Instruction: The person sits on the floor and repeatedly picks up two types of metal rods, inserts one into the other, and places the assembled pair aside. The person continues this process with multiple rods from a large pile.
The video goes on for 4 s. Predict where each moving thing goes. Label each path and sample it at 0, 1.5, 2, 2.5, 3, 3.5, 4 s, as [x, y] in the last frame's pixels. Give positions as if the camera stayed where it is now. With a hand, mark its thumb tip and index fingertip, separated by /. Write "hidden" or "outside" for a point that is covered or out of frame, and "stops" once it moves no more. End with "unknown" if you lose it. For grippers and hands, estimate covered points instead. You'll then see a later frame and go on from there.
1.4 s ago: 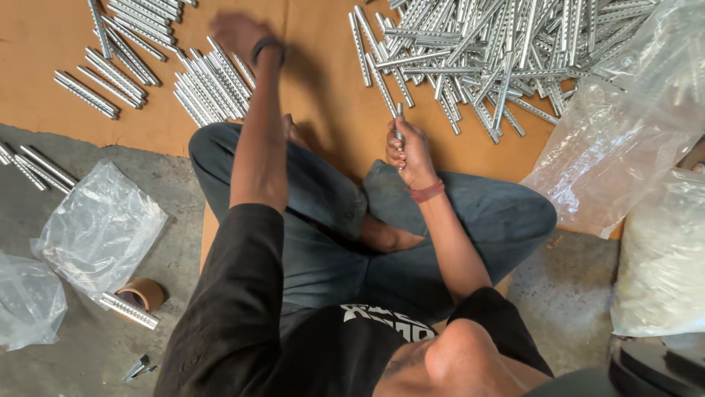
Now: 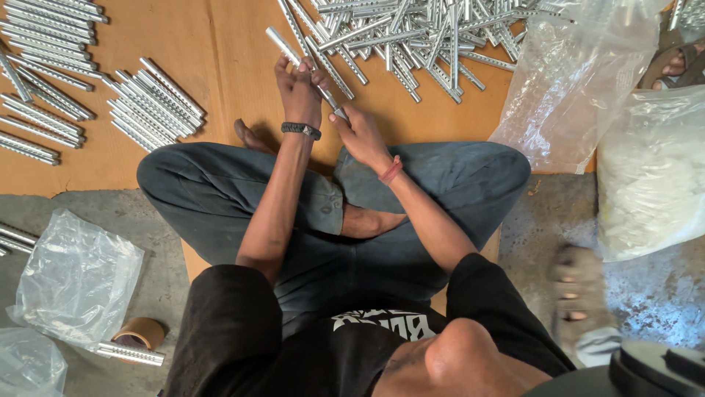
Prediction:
short metal insert rod: [340, 115] [329, 120] [323, 119] [334, 128] [328, 125] [324, 126] [316, 122]
perforated silver tube: hidden [176, 82] [271, 56] [312, 73] hidden hidden hidden
perforated silver tube: hidden hidden [174, 108] [174, 108] [174, 108] [175, 108] [283, 67]
left hand: [306, 63]/[293, 55] [175, 74]/[164, 78] [271, 48]/[275, 47] [314, 67]/[317, 64] outside [171, 86]/[152, 99] [267, 34]/[273, 44]
right hand: [331, 115]/[340, 121] [323, 124]/[331, 136] [318, 126]/[327, 136] [335, 116]/[331, 131] [323, 126]/[328, 138] [317, 130]/[324, 142] [311, 128]/[318, 139]

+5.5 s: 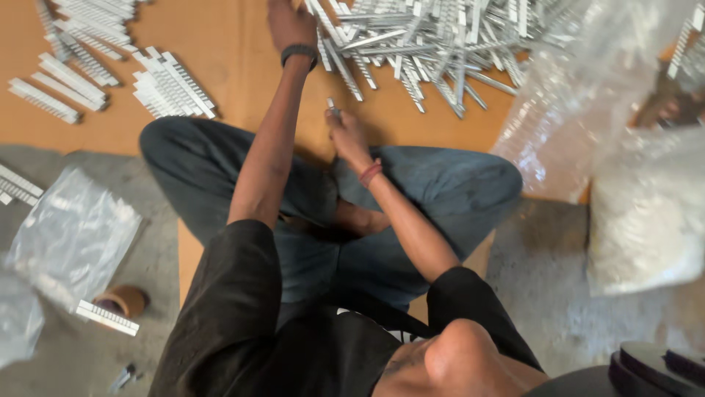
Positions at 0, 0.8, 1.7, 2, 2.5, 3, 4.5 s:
short metal insert rod: [334, 111] [323, 100] [314, 103] [321, 99] [328, 104] [315, 103] [321, 106]
perforated silver tube: hidden [202, 68] [285, 60] [300, 54] hidden hidden hidden
perforated silver tube: hidden [200, 77] [200, 77] [200, 77] [200, 77] [226, 70] hidden
right hand: [328, 113]/[331, 129] [317, 99]/[319, 113] [308, 103]/[315, 117] [317, 102]/[318, 113] [321, 105]/[327, 121] [308, 104]/[315, 117] [315, 107]/[319, 122]

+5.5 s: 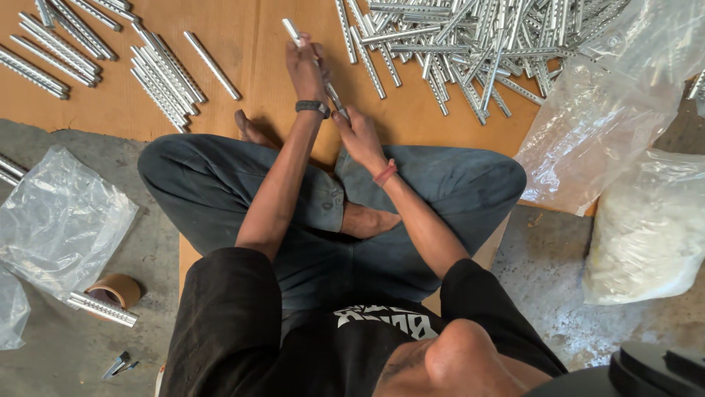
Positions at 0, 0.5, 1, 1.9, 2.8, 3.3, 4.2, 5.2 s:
perforated silver tube: [312, 64] [334, 28] hidden hidden hidden hidden hidden hidden
perforated silver tube: [211, 65] [211, 65] [211, 65] [296, 49] hidden hidden hidden hidden
perforated silver tube: hidden hidden hidden [184, 69] [336, 50] hidden hidden hidden
perforated silver tube: hidden hidden hidden hidden hidden hidden [168, 57] [330, 61]
left hand: [305, 41]/[311, 42] [344, 8]/[339, 4] [270, 5]/outside [272, 21]/[275, 27] [322, 27]/[337, 32] unknown
right hand: [335, 113]/[343, 125] [344, 111]/[343, 125] [346, 107]/[345, 122] [337, 113]/[341, 126] [359, 103]/[351, 121] [355, 111]/[352, 120] [349, 102]/[345, 118] [350, 109]/[349, 125]

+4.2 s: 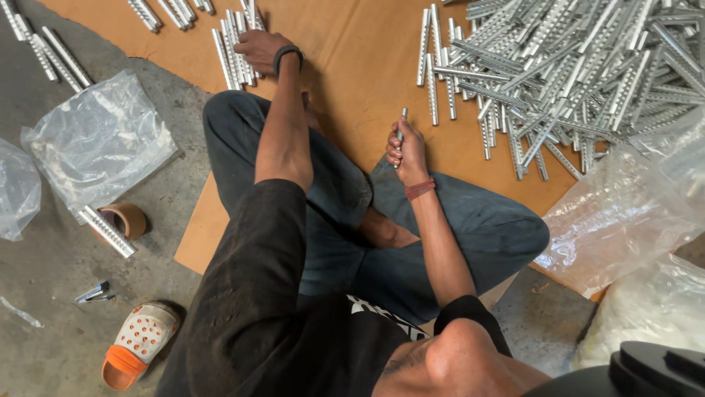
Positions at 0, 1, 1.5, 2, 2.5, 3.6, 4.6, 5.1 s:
perforated silver tube: [256, 28] [399, 76] [416, 70] hidden hidden hidden hidden hidden
perforated silver tube: hidden [320, 25] [320, 25] [320, 25] [320, 25] [320, 25] [423, 73] [483, 52]
left hand: [258, 35]/[245, 38] [398, 66]/[405, 71] [439, 47]/[433, 42] [335, 1]/outside [315, 9]/[320, 30] [470, 28]/[465, 7] [393, 67]/[394, 63] [453, 36]/[449, 30]

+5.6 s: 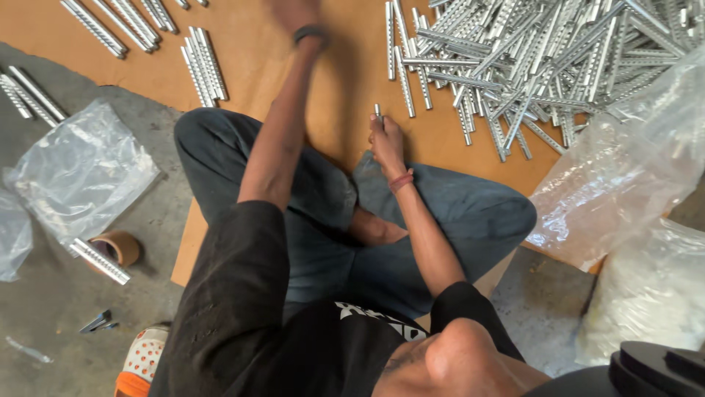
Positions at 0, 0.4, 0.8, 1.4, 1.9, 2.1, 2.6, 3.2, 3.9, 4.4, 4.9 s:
short metal insert rod: [379, 118] [381, 119] [378, 118] [366, 125] [378, 124] [378, 124] [378, 124] [364, 121] [373, 131] [373, 128] [374, 124]
bunch of perforated silver tubes: [204, 67] [217, 57] [247, 46] [255, 48] [255, 48] [255, 48] [246, 44] [293, 18] hidden hidden hidden
perforated silver tube: hidden hidden hidden [340, 77] [382, 47] hidden hidden hidden hidden hidden hidden
perforated silver tube: hidden hidden hidden hidden hidden hidden hidden [333, 61] [366, 71] hidden hidden
right hand: [373, 116]/[374, 132] [374, 117]/[374, 132] [371, 115]/[372, 131] [361, 123]/[367, 131] [380, 118]/[375, 133] [383, 124]/[379, 131] [380, 114]/[373, 126] [359, 122]/[362, 136] [376, 119]/[372, 133] [369, 132]/[376, 130] [368, 123]/[368, 140]

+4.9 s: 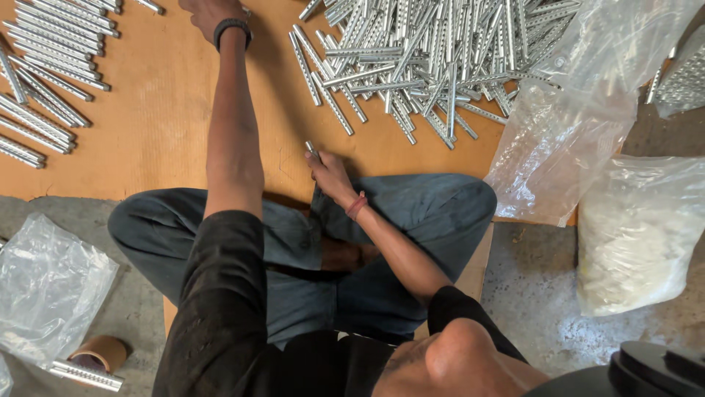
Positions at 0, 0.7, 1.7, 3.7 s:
left hand: outside [279, 102]/[287, 106] [307, 14]/[290, 8] unknown

